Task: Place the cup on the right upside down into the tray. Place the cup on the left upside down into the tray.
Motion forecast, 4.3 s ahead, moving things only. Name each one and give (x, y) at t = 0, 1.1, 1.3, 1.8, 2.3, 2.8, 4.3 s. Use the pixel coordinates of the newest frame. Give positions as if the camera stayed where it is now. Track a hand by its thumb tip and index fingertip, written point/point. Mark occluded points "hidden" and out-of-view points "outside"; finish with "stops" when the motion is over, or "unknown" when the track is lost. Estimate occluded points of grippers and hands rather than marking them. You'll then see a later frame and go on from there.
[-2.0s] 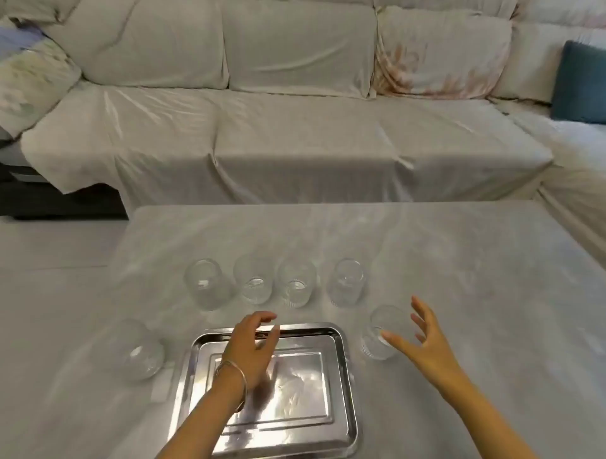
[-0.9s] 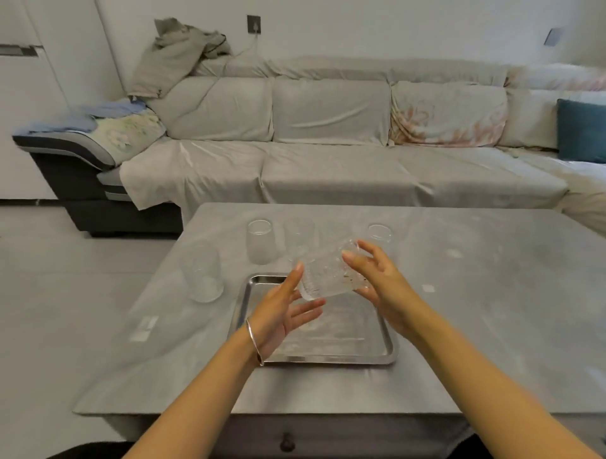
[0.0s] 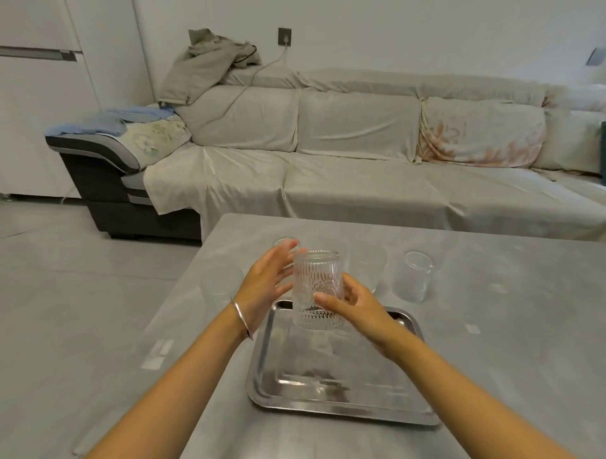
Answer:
clear ribbed glass cup: (317, 289) (295, 310) (295, 311) (293, 311) (292, 309) (295, 309) (297, 314)
clear ribbed glass cup: (223, 294) (223, 294) (223, 294) (223, 294) (227, 291) (296, 252) (342, 317)
left hand: (291, 244)/(303, 243) (255, 293)/(277, 301) (254, 294)/(275, 301) (240, 268)/(240, 255) (246, 287)/(214, 259) (287, 247)/(276, 234) (307, 290)/(302, 280)
right hand: (312, 297)/(313, 275) (282, 330)/(299, 288) (282, 329)/(300, 285) (294, 305)/(301, 278) (294, 306)/(300, 279) (310, 260)/(309, 241) (328, 322)/(341, 276)

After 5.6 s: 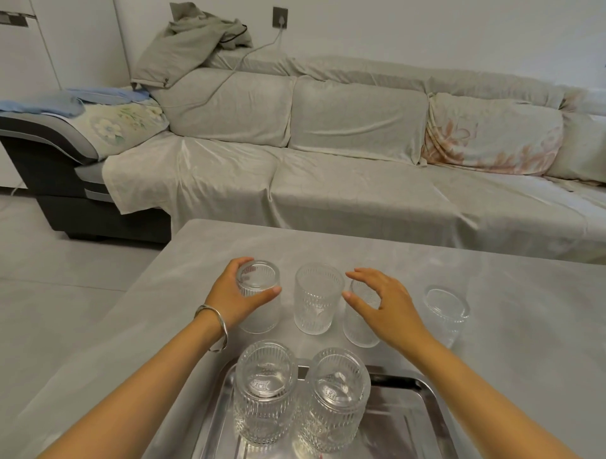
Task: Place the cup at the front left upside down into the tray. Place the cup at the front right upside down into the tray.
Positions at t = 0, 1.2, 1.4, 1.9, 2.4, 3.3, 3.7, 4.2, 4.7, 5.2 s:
clear ribbed glass cup: (259, 295) (444, 358) (459, 369) (411, 408) (401, 414) stops
clear ribbed glass cup: (441, 317) (441, 317) (441, 317) (441, 317) (441, 317) (441, 317) (441, 321) (486, 303) (409, 387) outside
left hand: (280, 288)/(254, 255) (444, 294)/(426, 258) (385, 373)/(352, 309) (360, 407)/(338, 342) (361, 409)/(338, 342) (386, 291)/(378, 264) (396, 306)/(379, 266) (431, 295)/(410, 256) (429, 432)/(393, 322) outside/(247, 421)
right hand: (343, 291)/(344, 270) (440, 395)/(448, 300) (452, 398)/(471, 315) (392, 434)/(423, 359) (381, 440)/(412, 365) (473, 316)/(487, 286) (429, 316)/(447, 281) (492, 298)/(501, 251) (452, 417)/(444, 274) outside/(257, 427)

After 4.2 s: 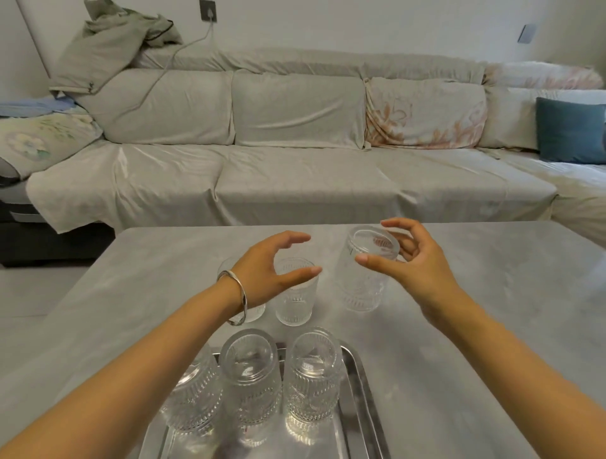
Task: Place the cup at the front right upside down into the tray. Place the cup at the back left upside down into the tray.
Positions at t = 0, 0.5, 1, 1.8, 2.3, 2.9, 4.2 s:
clear ribbed glass cup: (365, 268) (246, 335) (146, 443) outside (174, 458) (172, 452) (172, 452)
clear ribbed glass cup: (243, 292) (243, 292) (243, 292) (243, 292) (243, 292) (243, 292) (223, 228)
left hand: (321, 268)/(312, 236) (246, 375)/(245, 294) outside/(135, 404) outside/(154, 423) outside/(146, 422) (180, 299)/(177, 272) (180, 214)/(171, 190)
right hand: (362, 262)/(380, 221) (218, 354)/(260, 246) (121, 456)/(132, 405) outside/(162, 412) outside/(170, 416) (256, 284)/(254, 262) (236, 240)/(255, 207)

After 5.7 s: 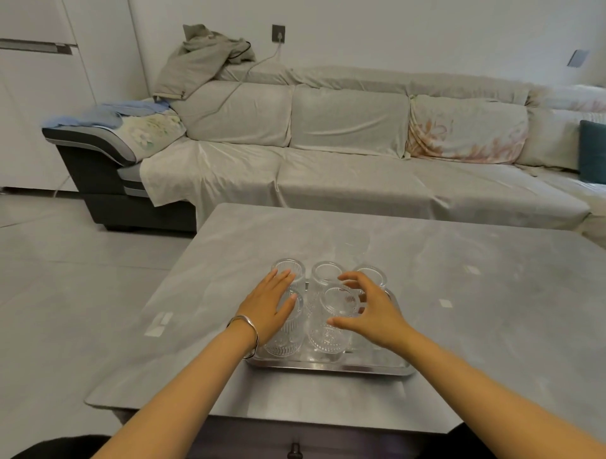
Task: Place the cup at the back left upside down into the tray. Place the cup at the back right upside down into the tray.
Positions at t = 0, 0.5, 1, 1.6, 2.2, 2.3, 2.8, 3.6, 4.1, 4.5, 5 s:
clear ribbed glass cup: (352, 250) (352, 250) (352, 250) (352, 250) (353, 249) (352, 249) (371, 196) (397, 253) (392, 311) (381, 325) (373, 330)
left hand: (295, 294)/(293, 270) (295, 293)/(293, 270) (296, 294)/(296, 270) (325, 235)/(321, 223) (367, 248)/(351, 225) (364, 248)/(349, 226) (372, 191)/(356, 175) (336, 271)/(329, 254) (335, 304)/(329, 276) stops
right hand: (325, 321)/(337, 277) (320, 325)/(331, 284) (318, 323)/(326, 283) (378, 233)/(376, 231) (368, 238)/(360, 243) (367, 237)/(358, 243) (389, 199)/(370, 201) (413, 245)/(411, 225) (384, 306)/(398, 272) (368, 326)/(383, 286) (357, 329)/(370, 286)

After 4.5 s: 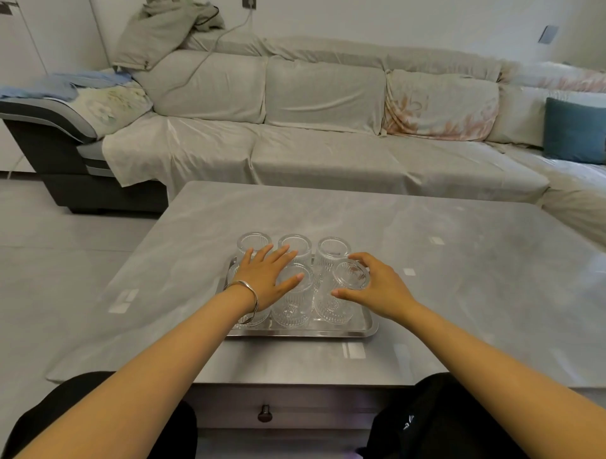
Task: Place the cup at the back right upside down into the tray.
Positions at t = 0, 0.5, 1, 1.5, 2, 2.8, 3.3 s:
clear ribbed glass cup: (343, 292) (336, 297) (336, 296) (337, 295) (336, 294) (331, 296) (331, 296)
left hand: (299, 274)/(296, 248) (300, 274)/(296, 248) (282, 272)/(259, 226) (263, 309)/(237, 246) (264, 309)/(244, 249) (279, 259)/(273, 230) (288, 264)/(284, 240)
right hand: (330, 292)/(346, 255) (320, 296)/(335, 256) (330, 294)/(345, 244) (329, 314)/(348, 250) (326, 313)/(346, 251) (313, 263)/(317, 235) (308, 268)/(309, 245)

